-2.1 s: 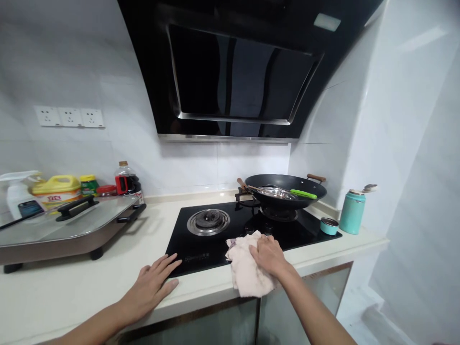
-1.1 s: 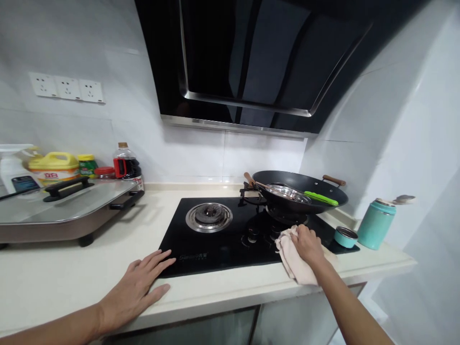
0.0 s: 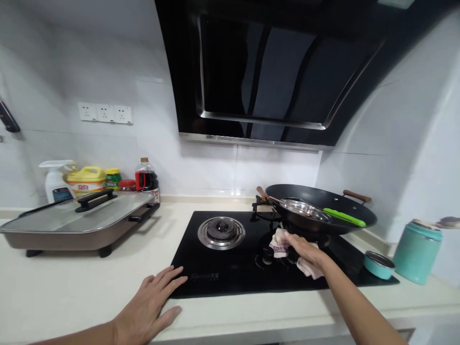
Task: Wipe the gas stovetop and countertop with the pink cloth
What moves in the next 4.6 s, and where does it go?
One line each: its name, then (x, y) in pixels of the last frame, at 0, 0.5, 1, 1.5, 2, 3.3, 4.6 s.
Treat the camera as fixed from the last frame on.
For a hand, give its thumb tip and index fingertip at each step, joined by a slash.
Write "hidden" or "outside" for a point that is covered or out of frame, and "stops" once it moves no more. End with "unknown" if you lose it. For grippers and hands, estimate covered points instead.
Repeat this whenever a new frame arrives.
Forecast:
pink cloth: hidden hidden (255, 240) (237, 261) (195, 293) (192, 302) (278, 312)
left hand: (177, 306)/(186, 280) (173, 314)/(185, 284) (178, 315)/(187, 285) (180, 314)/(182, 269) (177, 300)/(182, 271) (172, 283)/(176, 263) (175, 288)/(175, 283)

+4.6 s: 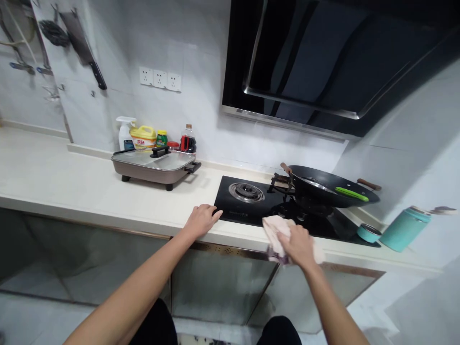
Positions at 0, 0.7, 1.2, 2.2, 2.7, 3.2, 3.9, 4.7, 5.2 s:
pink cloth: (286, 240) (250, 235) (305, 244) (260, 239) (241, 237) (142, 223) (230, 239) (178, 227) (202, 232)
left hand: (221, 212)/(218, 212) (217, 207)/(215, 212) (221, 209)/(217, 212) (279, 259)/(277, 232) (247, 250)/(254, 232) (136, 239)/(150, 214) (234, 253)/(237, 231) (169, 238)/(182, 222) (198, 244)/(207, 224)
right hand: (281, 233)/(287, 231) (245, 235)/(249, 227) (306, 241)/(308, 238) (294, 223)/(291, 224) stops

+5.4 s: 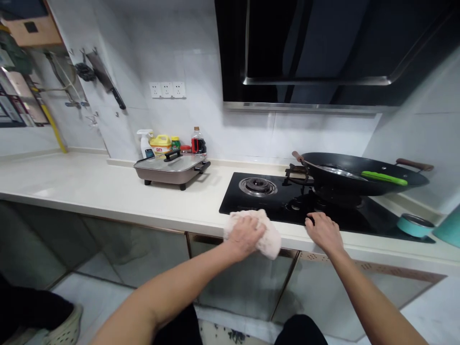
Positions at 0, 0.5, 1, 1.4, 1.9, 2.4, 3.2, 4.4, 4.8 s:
pink cloth: (257, 233) (275, 239) (241, 230) (284, 239) (269, 236) (245, 233) (321, 243) (329, 243) (361, 246)
left hand: (258, 241)/(263, 227) (275, 240)/(281, 233) (241, 241)/(250, 224) (287, 242)/(290, 231) (248, 232)/(250, 216) (229, 208)/(228, 210) stops
right hand: (309, 219)/(308, 216) (310, 219)/(306, 216) (308, 220)/(306, 216) (309, 213)/(303, 214) (267, 241)/(265, 222) (231, 243)/(229, 219) (314, 253)/(312, 233) (327, 254)/(321, 233) (358, 258)/(354, 235)

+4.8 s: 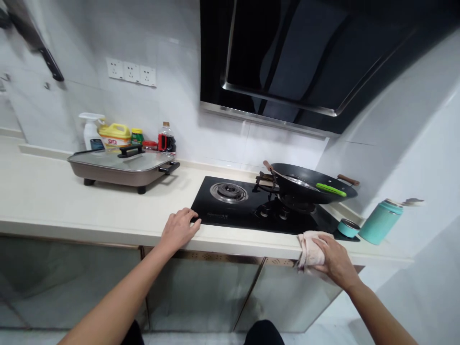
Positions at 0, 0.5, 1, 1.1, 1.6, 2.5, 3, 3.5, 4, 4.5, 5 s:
pink cloth: (315, 250) (253, 250) (234, 234) (235, 229) (244, 224) (226, 216) (214, 226) (252, 232) (307, 239) (268, 236) (210, 228)
right hand: (312, 261)/(310, 241) (246, 254)/(247, 235) (233, 211)/(234, 211) (237, 205)/(238, 207) (235, 218)/(239, 210) (221, 211)/(221, 206) (204, 225)/(207, 212) (246, 230)/(246, 218) (300, 227)/(305, 224) (261, 229)/(265, 224) (193, 227)/(196, 217)

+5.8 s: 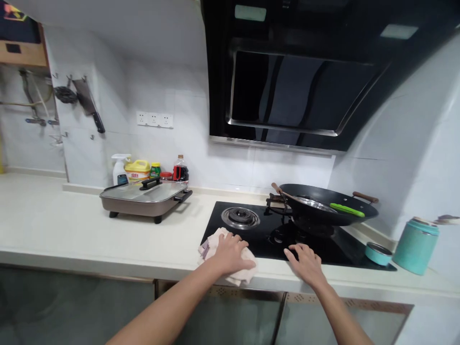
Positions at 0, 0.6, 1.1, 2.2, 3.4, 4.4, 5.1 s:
pink cloth: (226, 256) (232, 258) (180, 263) (208, 212) (147, 255) (155, 260) (186, 245)
left hand: (256, 265)/(249, 246) (260, 264)/(246, 237) (201, 255)/(190, 235) (222, 211)/(214, 204) (169, 251)/(165, 237) (178, 255)/(175, 235) (209, 240)/(200, 231)
right hand: (286, 250)/(288, 248) (289, 252)/(293, 247) (289, 255)/(293, 247) (293, 259)/(297, 253) stops

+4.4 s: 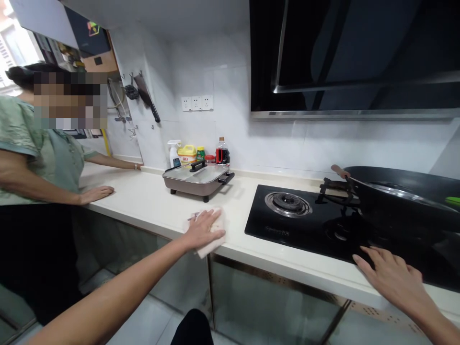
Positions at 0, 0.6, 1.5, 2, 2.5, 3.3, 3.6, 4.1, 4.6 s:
pink cloth: (206, 232) (231, 223) (170, 225) (217, 246) (186, 235) (239, 246) (305, 269) (251, 253) (187, 231)
left hand: (224, 231)/(220, 213) (253, 221)/(243, 211) (188, 217)/(183, 211) (232, 262)/(229, 236) (187, 250)/(190, 223) (241, 261)/(246, 242) (308, 277)/(320, 267) (249, 263)/(257, 254) (187, 244)/(190, 224)

